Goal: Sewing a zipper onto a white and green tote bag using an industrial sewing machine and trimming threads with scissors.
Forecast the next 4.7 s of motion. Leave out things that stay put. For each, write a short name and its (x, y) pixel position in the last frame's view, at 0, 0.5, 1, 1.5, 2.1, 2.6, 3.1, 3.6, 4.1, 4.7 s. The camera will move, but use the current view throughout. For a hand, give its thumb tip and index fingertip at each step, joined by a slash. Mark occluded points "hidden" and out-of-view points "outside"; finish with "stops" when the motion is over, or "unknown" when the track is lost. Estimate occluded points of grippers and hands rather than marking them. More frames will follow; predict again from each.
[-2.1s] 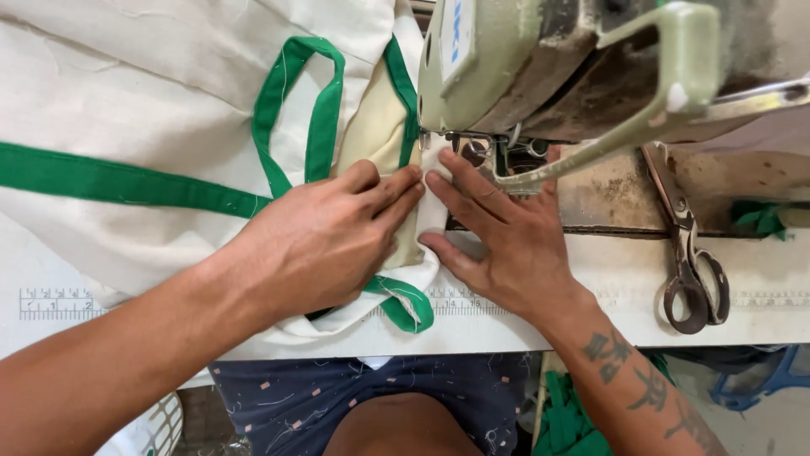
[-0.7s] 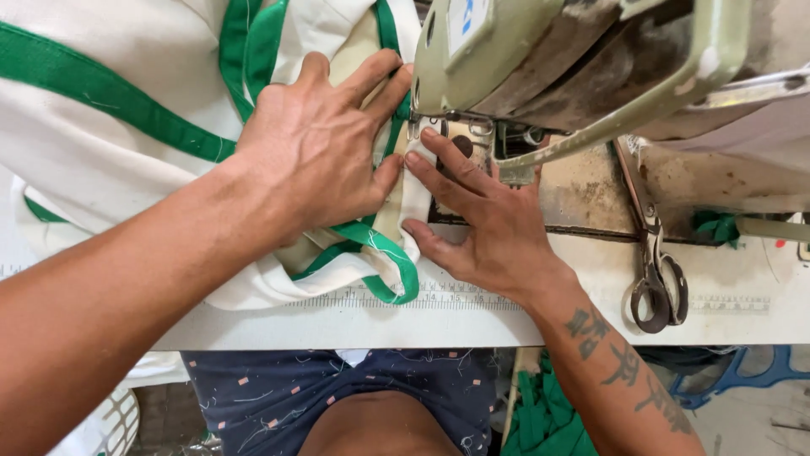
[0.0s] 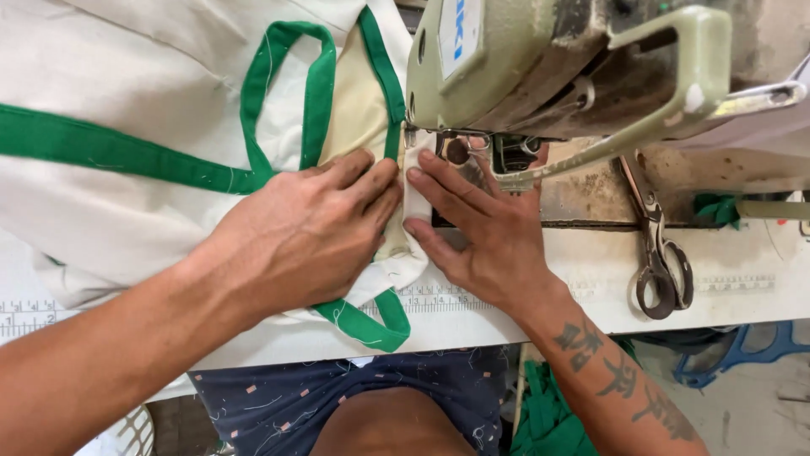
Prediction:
white tote bag with green straps: (215, 139) (209, 137) (211, 122) (214, 142) (180, 173) (175, 181) (177, 172) (178, 179) (193, 166) (133, 122)
left hand: (375, 219)/(386, 187) (387, 241)/(408, 171) (388, 218)/(406, 157) (279, 313)/(331, 294) (228, 334)/(385, 283) (387, 250)/(398, 218) (375, 259)/(406, 226) (402, 255)/(409, 216) (462, 307)/(386, 245) (299, 199)/(295, 205)
right hand: (408, 218)/(409, 174) (404, 225)/(415, 166) (409, 214)/(416, 149) (434, 179)/(433, 123) (430, 298)/(423, 256) (442, 290)/(424, 269) (433, 278)/(416, 246) (436, 278)/(420, 257) (458, 250)/(438, 239) (590, 160)/(592, 163)

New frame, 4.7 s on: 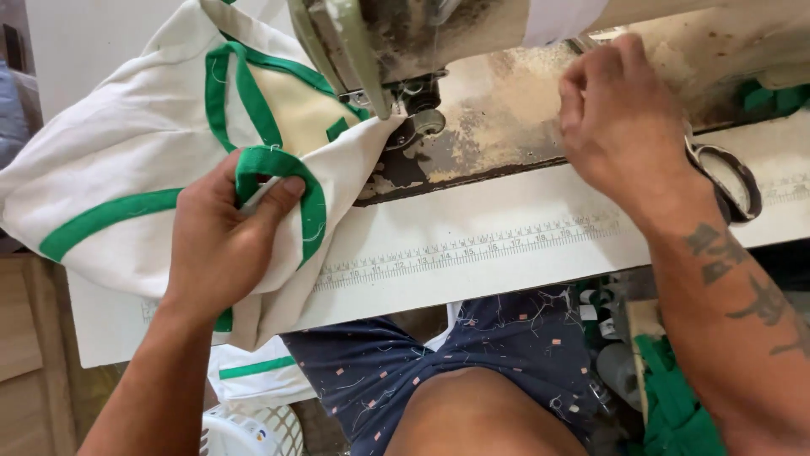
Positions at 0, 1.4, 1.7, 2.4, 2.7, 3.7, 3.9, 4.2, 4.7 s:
white tote bag with green straps: (177, 152) (223, 173) (225, 170) (247, 206) (243, 207) (219, 166) (223, 171) (231, 173) (243, 148)
left hand: (294, 184)/(292, 188) (416, 270)/(388, 196) (430, 254)/(407, 200) (464, 273)/(399, 200) (450, 288)/(392, 221) (387, 266)/(389, 190) (396, 260)/(383, 203) (401, 277)/(398, 188) (391, 242)/(389, 162)
right hand: (566, 88)/(576, 91) (419, 212)/(407, 196) (450, 228)/(443, 194) (423, 160)/(447, 187) (416, 170)/(448, 169) (414, 212)/(401, 197) (414, 210)/(403, 193) (416, 212)/(404, 195) (412, 192)/(399, 176)

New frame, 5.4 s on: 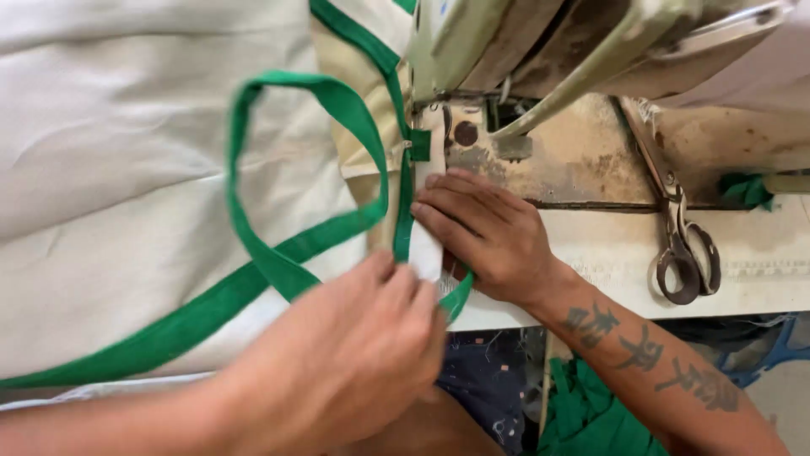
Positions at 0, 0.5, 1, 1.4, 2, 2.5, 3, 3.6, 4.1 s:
white tote bag with green straps: (196, 177) (189, 156) (201, 140) (199, 103) (193, 152) (196, 134) (188, 134) (179, 157) (185, 154)
left hand: (429, 345)/(411, 335) (393, 225)/(402, 179) (400, 221)/(422, 161) (413, 218)/(399, 178) (426, 294)/(421, 178) (420, 227)/(378, 179) (419, 252)/(409, 162) (437, 301)/(445, 210) (410, 275)/(410, 197)
right hand: (436, 232)/(416, 208) (433, 259)/(416, 218) (438, 258)/(418, 208) (426, 232)/(413, 191) (450, 242)/(425, 216) (441, 218)/(416, 189) (453, 204)/(418, 185) (444, 218)/(431, 206) (451, 221)/(426, 206)

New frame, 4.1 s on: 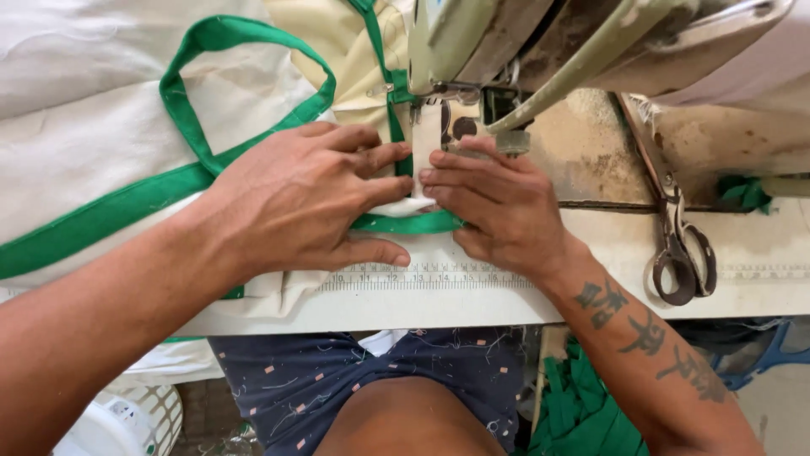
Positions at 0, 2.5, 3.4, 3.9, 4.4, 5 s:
white tote bag with green straps: (184, 133) (14, 260) outside (54, 282) outside (46, 315)
large metal scissors: (671, 205) (671, 205) (401, 325) (490, 285) (592, 201) (671, 292)
left hand: (409, 263)/(411, 185) (287, 319)/(320, 261) (217, 380)/(219, 410) (305, 317)/(222, 217) (204, 229)/(200, 175) (353, 278)/(365, 211)
right hand: (452, 210)/(427, 195) (620, 159)/(648, 145) (379, 347)/(413, 332) (479, 281)/(496, 287) (559, 199)/(579, 169) (379, 259)/(390, 269)

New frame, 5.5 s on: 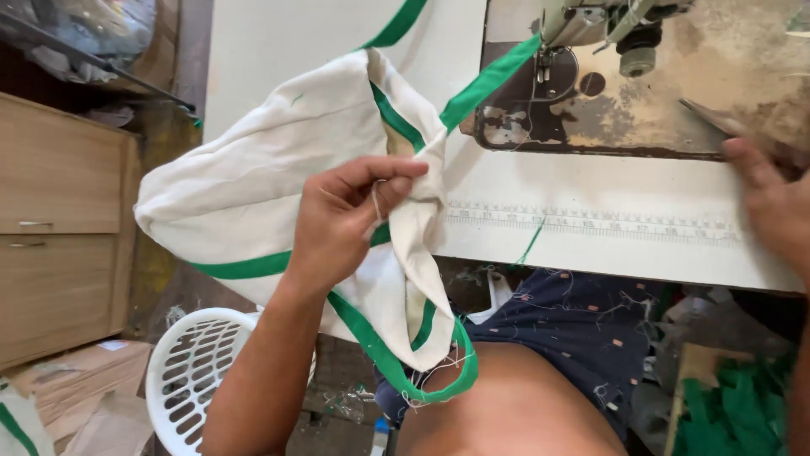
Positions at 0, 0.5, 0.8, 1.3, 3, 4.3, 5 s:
white tote bag with green straps: (304, 190) (313, 179) (312, 177) (306, 200) hidden (126, 320) outside
large metal scissors: (753, 142) (592, 240) (554, 226) (725, 160) hidden (749, 200) (749, 200)
left hand: (406, 181)/(420, 171) (391, 174)/(378, 186) (400, 188)/(388, 186) (381, 125)/(349, 19) unknown
right hand: (726, 141)/(757, 153) (564, 253)/(567, 247) (481, 233)/(511, 235) (703, 171)/(710, 131) unknown

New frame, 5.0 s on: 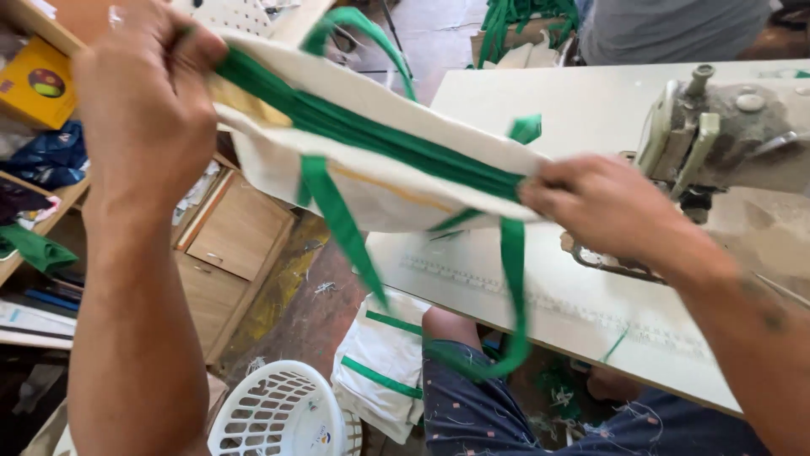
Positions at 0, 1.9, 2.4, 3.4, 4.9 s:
white tote bag with green straps: (380, 152) (401, 173) (430, 244) (297, 303) (344, 348)
left hand: (232, 49)/(237, 59) (314, 261)/(305, 242) (443, 207)/(433, 178) unknown

